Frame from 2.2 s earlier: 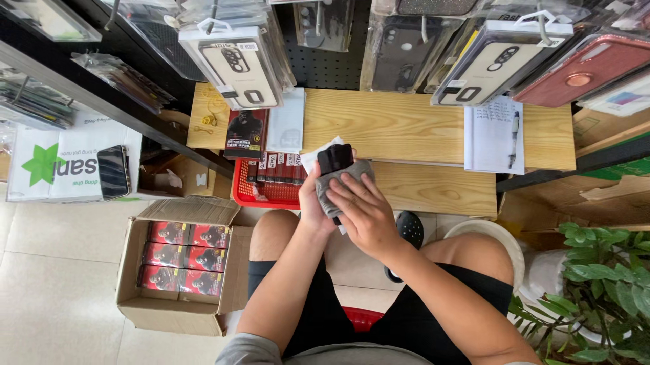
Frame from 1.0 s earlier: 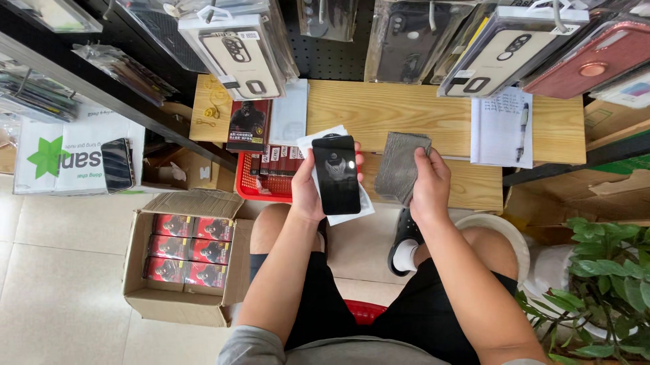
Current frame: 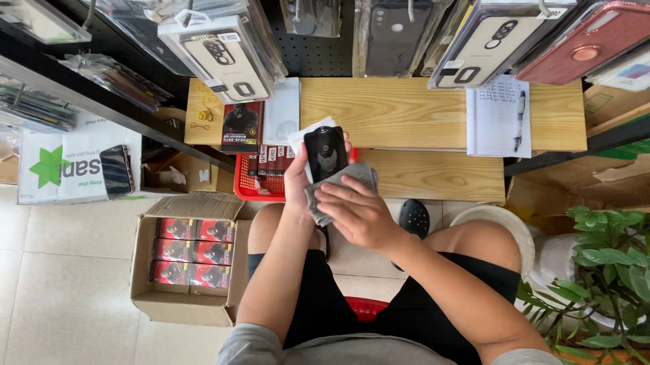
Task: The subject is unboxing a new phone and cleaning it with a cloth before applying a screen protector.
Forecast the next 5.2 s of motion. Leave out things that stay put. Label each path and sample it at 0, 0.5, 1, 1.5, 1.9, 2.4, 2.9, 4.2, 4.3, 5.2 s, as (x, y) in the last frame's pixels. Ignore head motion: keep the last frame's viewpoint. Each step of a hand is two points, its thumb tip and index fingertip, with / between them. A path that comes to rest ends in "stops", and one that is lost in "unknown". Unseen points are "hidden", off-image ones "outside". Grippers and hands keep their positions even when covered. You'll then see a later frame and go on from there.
black screen protector: (327, 160) (315, 160) (351, 158) (342, 162) (365, 193) (344, 175) (355, 195) (331, 178) stops
white paper sleeve: (304, 144) (311, 160) (330, 157) (321, 154) (351, 174) (328, 163) (339, 176) (328, 177) stops
grey cleaning cloth: (340, 190) (376, 184) (350, 184) (340, 190) (377, 152) (360, 168) (357, 165) (397, 160) (399, 158) (430, 141)
left hand: (306, 142)/(341, 133) (287, 137)/(320, 121) (334, 152)/(361, 138) (331, 154)/(341, 135) (355, 169)/(365, 157) (328, 156)/(344, 145) (344, 162)/(356, 157) (306, 146)/(348, 141) stops
right hand: (329, 210)/(317, 204) (385, 170)/(381, 163) (349, 170)/(359, 166) (341, 179)/(348, 175) (378, 144)/(385, 142) (358, 160)/(368, 160) (358, 159)/(365, 158) (411, 139)/(411, 137) (416, 136)/(414, 135) (441, 134)/(452, 121)

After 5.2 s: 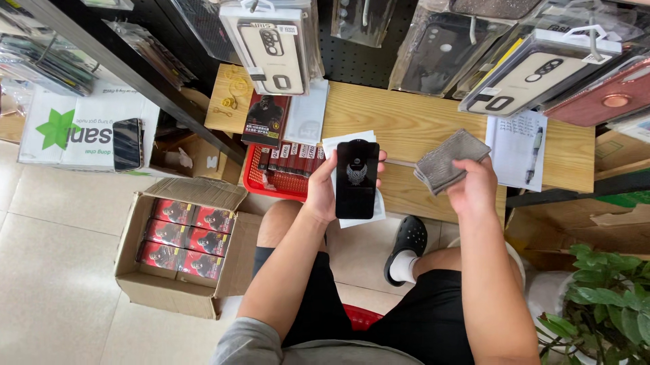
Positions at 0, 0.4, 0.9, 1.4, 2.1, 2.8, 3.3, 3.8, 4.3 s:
black screen protector: (356, 179) (355, 180) (355, 183) (365, 185) (373, 206) (367, 231) (376, 236) (378, 210) (438, 204)
white paper sleeve: (353, 178) (353, 179) (353, 181) (362, 184) (368, 205) (367, 231) (371, 234) (368, 210) (356, 187)
grey cleaning cloth: (450, 161) (440, 147) (434, 144) stops
left hand: (335, 145)/(377, 146) (335, 146)/(375, 146) (336, 149)/(375, 148) (346, 148)/(383, 149) (350, 167)/(397, 167) (341, 191)/(394, 183) (351, 203)/(389, 172) (369, 202)/(372, 156) (351, 168)/(365, 154)
right hand: (460, 156)/(472, 146) (441, 154)/(469, 120) (445, 148)/(466, 120) (439, 146)/(429, 164) (454, 175)/(467, 193) (520, 275)/(511, 253) (476, 290)/(495, 266) (376, 229)/(418, 174) (474, 204)/(424, 191)

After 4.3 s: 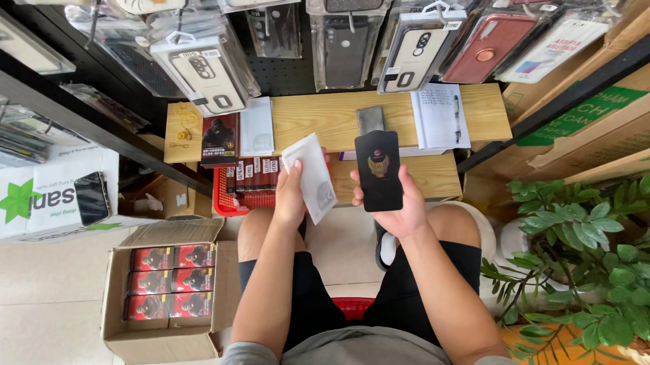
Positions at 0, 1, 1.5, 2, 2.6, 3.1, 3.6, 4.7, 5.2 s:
black screen protector: (379, 171) (312, 177) (320, 179) (325, 175) (320, 174) (324, 170) (307, 155) (323, 176) (302, 155)
white paper sleeve: (310, 177) (305, 171) (314, 177) (321, 178) (315, 176) (319, 173) (288, 151) (311, 158) (284, 143)
grey cleaning cloth: (371, 121) (371, 121) (371, 121) (371, 121) (375, 137) (372, 145) (315, 173) (327, 145) (317, 183)
left hand: (300, 161)/(311, 148) (282, 156)/(311, 133) (291, 156)/(325, 142) (300, 154)/(340, 148) (294, 150)/(330, 145) (304, 150)/(335, 143) (289, 148)/(314, 142) (314, 144)/(328, 146) (281, 144)/(314, 137)
right hand: (407, 163)/(365, 164) (350, 186)/(342, 187) (319, 218)/(318, 183) (337, 196)/(337, 171) (376, 137)/(388, 125) (375, 141)/(378, 136) (311, 189)/(301, 174) (335, 151)/(325, 143) (318, 190)/(305, 184)

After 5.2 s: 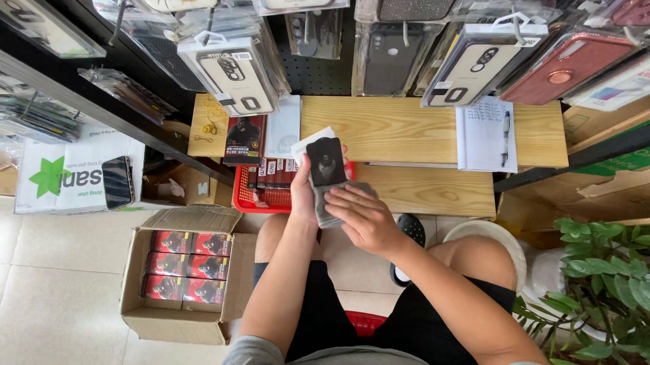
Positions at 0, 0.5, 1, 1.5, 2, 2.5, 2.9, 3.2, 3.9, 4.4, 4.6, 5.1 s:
black screen protector: (327, 167) (348, 188) (340, 182) (351, 193) (360, 201) (327, 164) (344, 178) (353, 196) (349, 186) (337, 164) (311, 163) (323, 181)
white paper sleeve: (310, 152) (339, 172) (327, 169) (342, 179) (349, 182) (310, 161) (336, 178) (341, 167) (341, 185) (316, 157) (299, 159) (321, 180)
grey cleaning cloth: (340, 203) (370, 176) (359, 187) (362, 177) (362, 174) (338, 204) (396, 159) (366, 168) (374, 157) (344, 182) (333, 204) (411, 161)
left hand: (306, 154)/(342, 147) (344, 165)/(351, 154) (324, 162)/(348, 150) (341, 163)/(362, 163) (350, 170)/(357, 159) (310, 156)/(325, 137) (328, 160)/(337, 142) (346, 168)/(349, 152) (336, 166)/(346, 150) (322, 159)/(335, 147) (291, 152)/(312, 133) (298, 159)/(331, 146)
right hand: (341, 211)/(327, 204) (369, 163)/(377, 160) (356, 176)/(368, 170) (361, 166)/(370, 162) (358, 165)/(366, 160) (339, 195)/(342, 190) (406, 150)/(407, 154) (355, 175)/(354, 165) (379, 164)/(372, 149) (338, 203)/(324, 193) (333, 221)/(317, 217) (418, 147)/(424, 135)

